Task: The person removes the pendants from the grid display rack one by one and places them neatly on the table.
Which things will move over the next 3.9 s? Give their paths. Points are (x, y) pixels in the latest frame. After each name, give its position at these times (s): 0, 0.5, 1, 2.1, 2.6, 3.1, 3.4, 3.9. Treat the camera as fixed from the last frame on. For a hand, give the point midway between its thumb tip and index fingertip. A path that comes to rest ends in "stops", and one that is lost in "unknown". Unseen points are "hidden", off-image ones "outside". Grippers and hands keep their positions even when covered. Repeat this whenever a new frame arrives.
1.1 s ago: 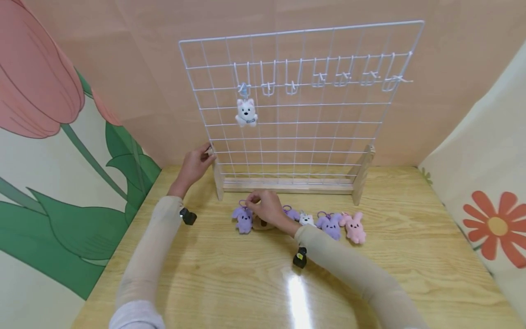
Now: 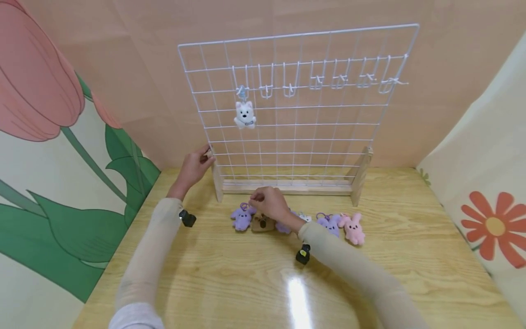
right hand: (259, 201) (256, 179) (257, 143) (253, 97) stops

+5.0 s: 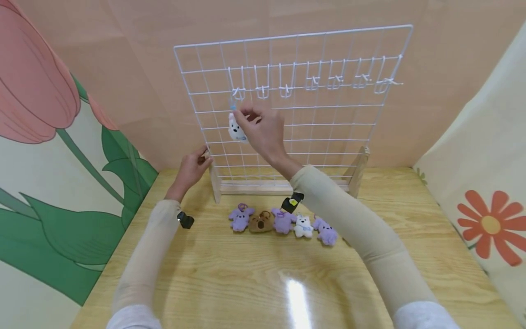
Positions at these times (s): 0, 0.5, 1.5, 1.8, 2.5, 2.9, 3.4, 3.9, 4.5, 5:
white plush dog pendant: (237, 128) (235, 146) (233, 185) (231, 196) (222, 214) (216, 221) (213, 226) (214, 226) (217, 223) (217, 222)
right hand: (245, 113) (243, 131) (241, 174) (238, 186) (228, 203) (221, 211) (219, 216) (219, 215) (225, 210) (228, 210)

